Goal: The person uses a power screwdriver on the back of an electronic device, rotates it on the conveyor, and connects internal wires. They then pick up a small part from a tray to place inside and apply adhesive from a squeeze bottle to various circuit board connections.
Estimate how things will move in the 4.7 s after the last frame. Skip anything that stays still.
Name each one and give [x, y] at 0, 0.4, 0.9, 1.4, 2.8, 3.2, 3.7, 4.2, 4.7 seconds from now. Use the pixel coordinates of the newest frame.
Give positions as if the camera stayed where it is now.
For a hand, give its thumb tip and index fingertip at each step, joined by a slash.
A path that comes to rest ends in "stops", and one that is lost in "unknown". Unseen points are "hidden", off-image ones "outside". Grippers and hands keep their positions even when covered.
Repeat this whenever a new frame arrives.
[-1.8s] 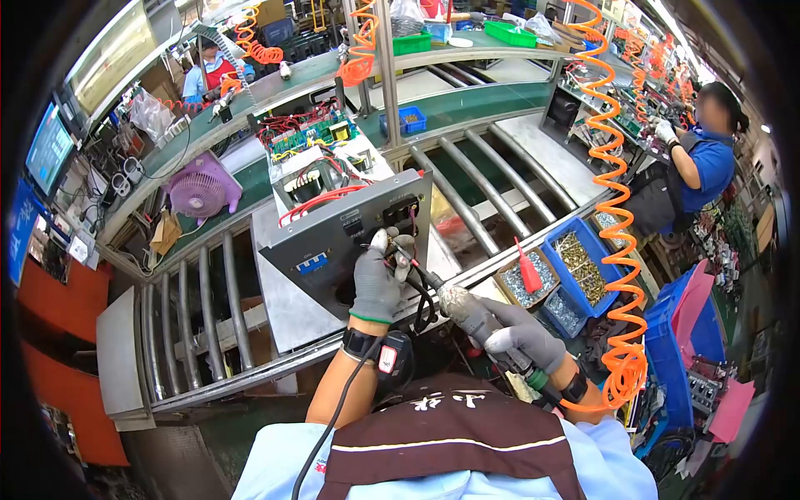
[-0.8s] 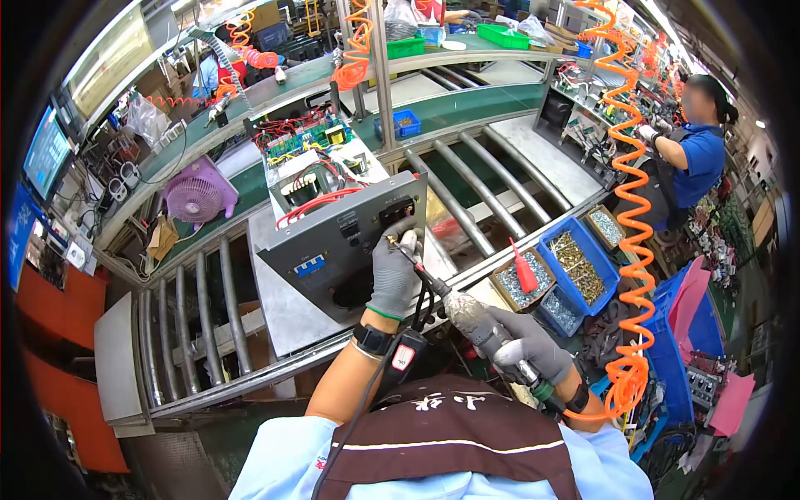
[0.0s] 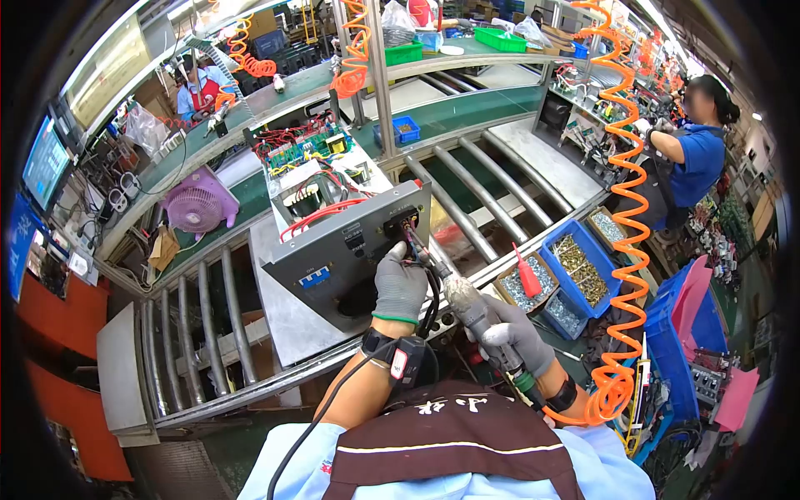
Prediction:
pneumatic power screwdriver: [482, 322] [474, 322] [489, 356] [495, 377] [476, 380] [499, 357] [473, 342] [460, 334] [450, 328]
left hand: [416, 255]/[421, 248] [408, 260]/[411, 255] [397, 287]/[400, 294] [407, 288]/[417, 289] [397, 285]/[412, 285] [402, 254]/[409, 257] [399, 250]/[390, 257] [403, 243]/[398, 252] [395, 236]/[392, 243]
right hand: [493, 341]/[463, 304] [472, 340]/[464, 288] [495, 378]/[468, 332] [497, 399]/[478, 355] [479, 410]/[472, 351] [518, 387]/[496, 338] [477, 370]/[460, 312] [462, 363]/[453, 304] [447, 353]/[438, 292]

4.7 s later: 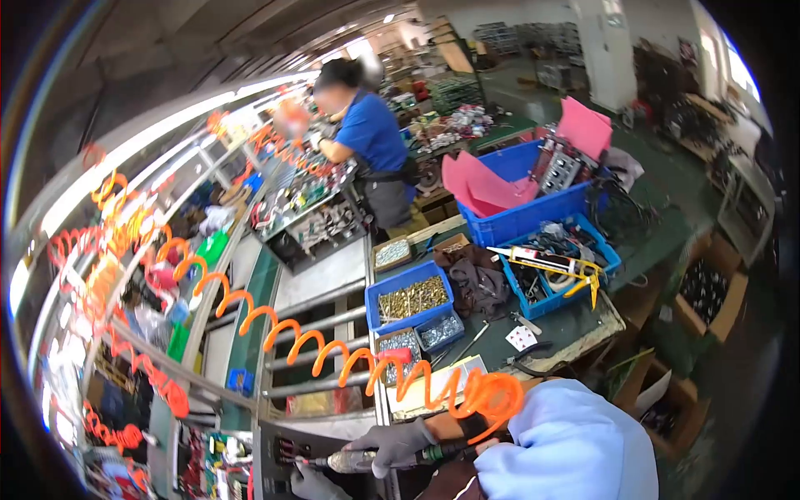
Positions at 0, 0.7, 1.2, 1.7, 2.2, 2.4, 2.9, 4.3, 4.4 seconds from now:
pneumatic power screwdriver: [370, 460] [425, 414] [476, 281] [467, 290] [467, 290] [467, 290] hidden hidden hidden
open electronic device chassis: [244, 465] [244, 465] [244, 465] [244, 465] [238, 473] [251, 483] outside [270, 488] [269, 489]
left hand: [295, 457]/[302, 460] [294, 450]/[308, 460] [306, 458]/[309, 462] outside outside outside outside outside outside
right hand: [383, 473]/[341, 455] [426, 418]/[403, 426] [467, 286]/[477, 263] [472, 276]/[481, 262] [265, 429]/[264, 415] [280, 427]/[289, 411] [282, 498]/[273, 481] [258, 394]/[252, 385] [266, 399]/[259, 390]

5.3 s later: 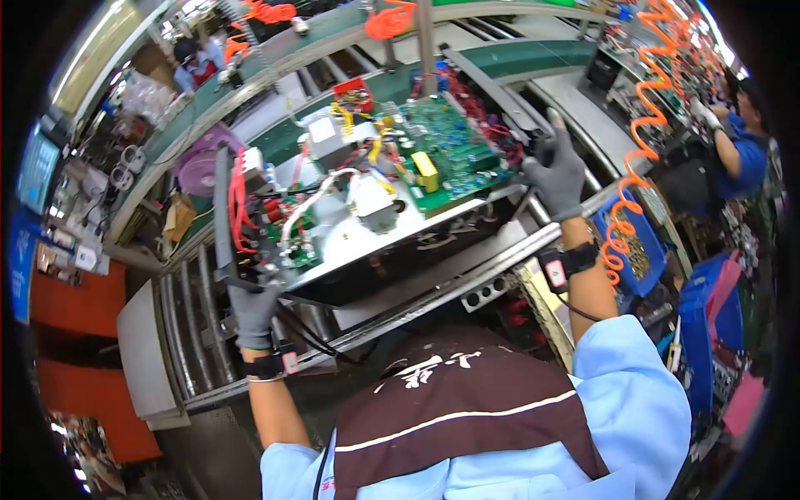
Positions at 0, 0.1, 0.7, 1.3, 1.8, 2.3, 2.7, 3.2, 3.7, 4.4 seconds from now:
pair of red wires: [238, 200] [238, 200] [238, 200] [193, 191] [186, 208] [189, 200] [188, 175] [188, 186] [183, 195] [189, 202]
left hand: [273, 282]/[260, 261] [272, 283]/[258, 259] [228, 171]/[232, 166] [230, 170]/[232, 175] [234, 176]/[241, 187] [229, 179]/[239, 183] [202, 195]/[204, 199] [200, 211]/[203, 215] [208, 184]/[216, 193] [201, 207]/[216, 193]
right hand: [527, 160]/[552, 110] [531, 165]/[558, 116] [526, 255]/[523, 230] [448, 293]/[429, 266] [230, 228]/[250, 220] [246, 209]/[254, 207] [273, 218]/[279, 224] [249, 235]/[254, 229] [247, 214]/[253, 208] [257, 240]/[262, 238]

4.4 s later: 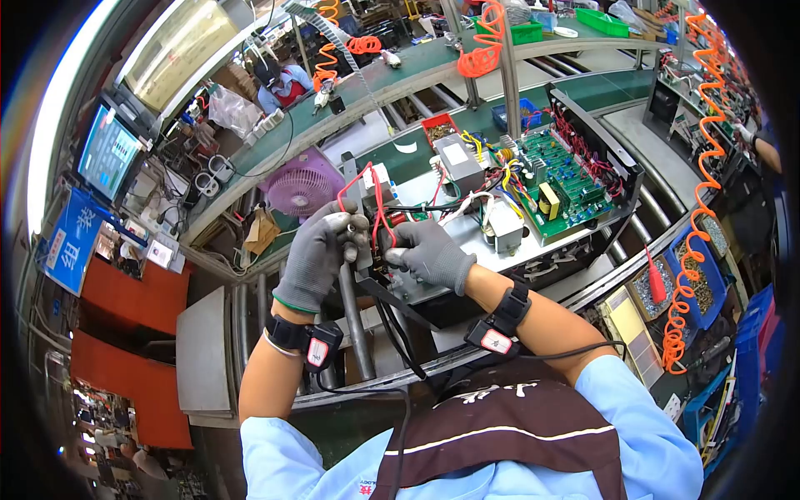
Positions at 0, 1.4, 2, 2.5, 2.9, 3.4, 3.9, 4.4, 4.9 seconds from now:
pair of red wires: [370, 200] [381, 194] [380, 200] [386, 192] [389, 190] [411, 198] [404, 196] [400, 196] [403, 190]
left hand: [341, 214]/[355, 203] [375, 250]/[380, 226] [377, 264]/[383, 248] [383, 254]/[397, 249] [378, 258]/[388, 258] [382, 242]/[392, 237] [388, 274]/[392, 265] [378, 263]/[386, 264] [378, 265]/[381, 265]
right hand: [388, 255]/[392, 254] [382, 215]/[388, 229] [381, 234]/[384, 227] [383, 242]/[374, 241] [399, 261]/[380, 242] [501, 278]/[473, 267] [630, 321]/[614, 312] [619, 315]/[606, 307] [630, 314]/[616, 306]

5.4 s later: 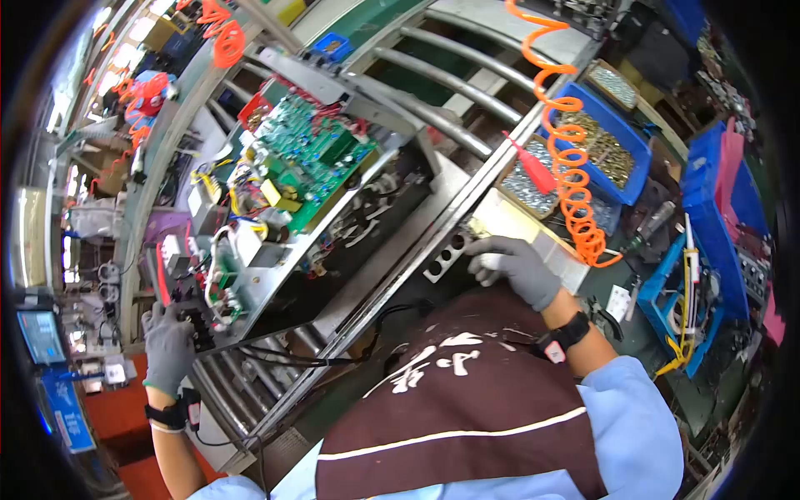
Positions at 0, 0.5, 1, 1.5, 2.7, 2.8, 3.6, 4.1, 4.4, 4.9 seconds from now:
left hand: [187, 341]/[189, 335] [196, 343]/[190, 336] [196, 339]/[190, 334] [197, 340]/[189, 333] [534, 196]/[536, 194] [532, 195]/[534, 193] [468, 196]/[482, 189] [201, 389]/[211, 380] [175, 353]/[161, 350] [186, 337]/[162, 333]
right hand: [486, 260]/[471, 252] [541, 223]/[534, 216] [594, 213]/[596, 206] [588, 212]/[589, 209] [628, 197]/[622, 195] [627, 196]/[622, 195] [619, 197]/[612, 188] [232, 329]/[237, 327] [199, 329]/[196, 323] [195, 330]/[194, 324]

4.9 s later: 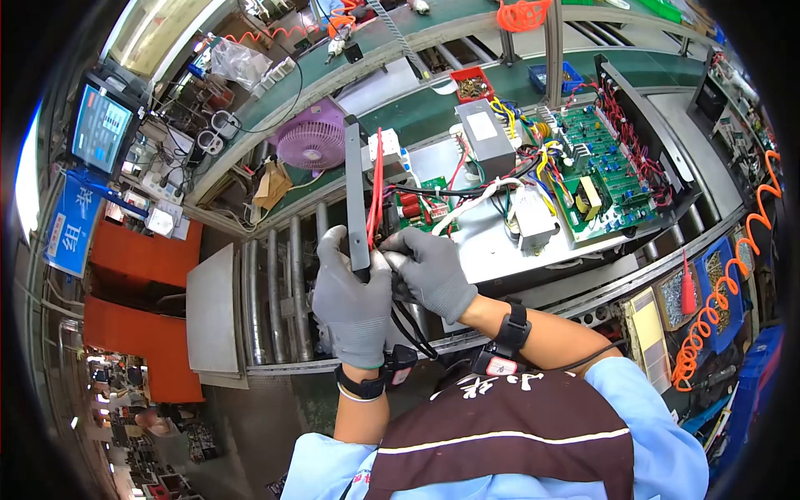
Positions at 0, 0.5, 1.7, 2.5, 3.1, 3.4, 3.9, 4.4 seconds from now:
handful of small silver nuts: hidden hidden hidden [427, 317] [424, 322] [420, 311] stops
left hand: [374, 257]/[339, 231] [374, 257]/[340, 230] [410, 322]/[417, 318] [411, 300]/[422, 294] [409, 303]/[419, 295] [403, 300]/[414, 287] [395, 298]/[408, 270] [393, 303]/[406, 276]
right hand: [390, 256]/[389, 247] [387, 250]/[387, 251] [384, 229]/[384, 219] [382, 243]/[379, 240] [378, 236]/[376, 235] [392, 240]/[383, 236] [414, 242]/[389, 224] [427, 297]/[423, 289]

